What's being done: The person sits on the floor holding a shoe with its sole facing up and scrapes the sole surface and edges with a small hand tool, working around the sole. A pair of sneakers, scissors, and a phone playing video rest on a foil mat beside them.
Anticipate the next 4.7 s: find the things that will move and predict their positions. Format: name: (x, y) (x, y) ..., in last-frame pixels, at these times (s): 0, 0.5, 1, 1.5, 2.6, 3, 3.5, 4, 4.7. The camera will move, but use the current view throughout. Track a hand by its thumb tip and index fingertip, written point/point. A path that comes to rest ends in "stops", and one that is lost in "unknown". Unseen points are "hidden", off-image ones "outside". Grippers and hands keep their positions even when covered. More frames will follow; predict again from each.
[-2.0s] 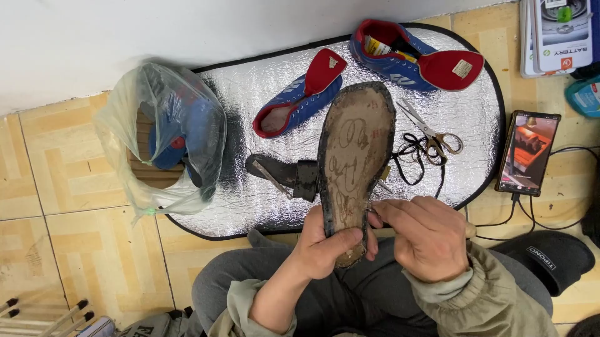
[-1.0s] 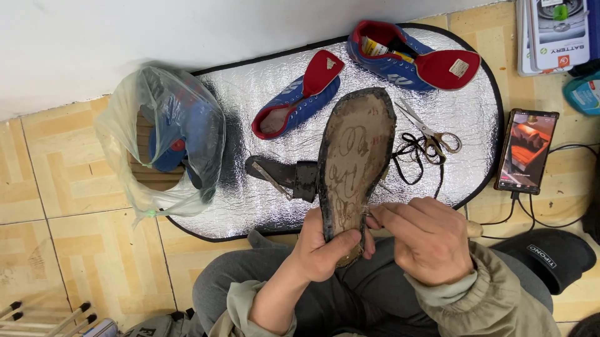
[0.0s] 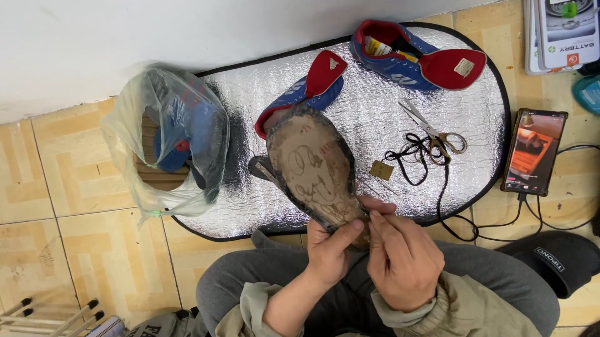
left hand: (361, 226)/(372, 205) (362, 226)/(363, 193) (362, 228)/(368, 202) (360, 230)/(366, 203) (357, 232)/(364, 216) (354, 233)/(361, 220) (354, 235)/(362, 216) (354, 235)/(365, 212) (350, 234)/(362, 204)

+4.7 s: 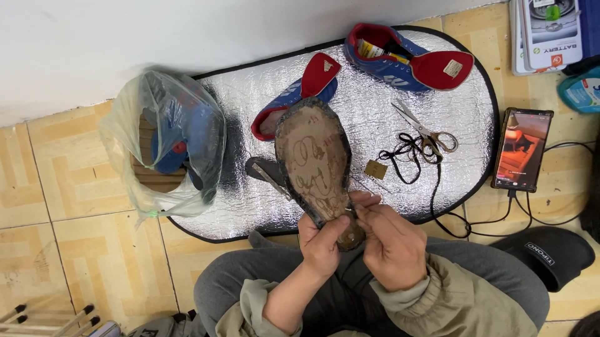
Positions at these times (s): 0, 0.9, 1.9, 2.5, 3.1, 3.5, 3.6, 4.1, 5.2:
left hand: (346, 224)/(357, 195) (351, 225)/(360, 194) (349, 223)/(358, 192) (351, 223)/(359, 187) (351, 222)/(361, 189) (353, 224)/(359, 190) (353, 224)/(360, 190) (352, 224)/(359, 189) (362, 211)/(368, 204)
right hand: (371, 226)/(360, 212) (371, 211)/(365, 206) (371, 211)/(366, 206) (371, 210)/(367, 206) stops

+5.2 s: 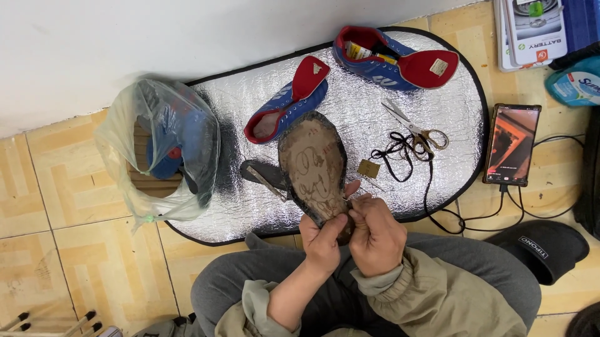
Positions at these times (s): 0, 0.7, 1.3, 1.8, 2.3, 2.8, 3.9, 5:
small thin metal scraping tool: (348, 202) (349, 202) (349, 202) (347, 197) (353, 202) (350, 204) (358, 193) (358, 194)
left hand: (351, 211)/(356, 203) (351, 213)/(356, 202) (347, 220)/(351, 194) (347, 211)/(352, 197) (351, 210)/(358, 200) (348, 211)/(352, 205) (346, 220)/(352, 217) (347, 221)/(351, 223)

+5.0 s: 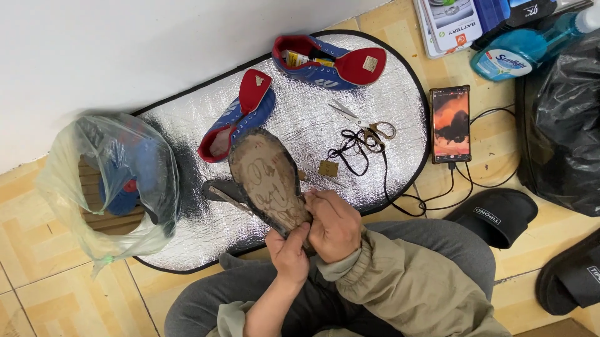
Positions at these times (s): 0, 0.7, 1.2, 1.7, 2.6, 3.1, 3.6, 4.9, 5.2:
left hand: (302, 226)/(306, 227) (301, 226)/(303, 204) (303, 225)/(307, 219) (302, 225)/(308, 223) (300, 224)/(304, 220) (295, 223)/(297, 215) (294, 219)/(296, 209) stops
right hand: (315, 210)/(307, 200) (316, 211)/(306, 200) (314, 209)/(307, 202) (317, 208)/(309, 199) (314, 205)/(307, 197) (308, 202)/(305, 196) stops

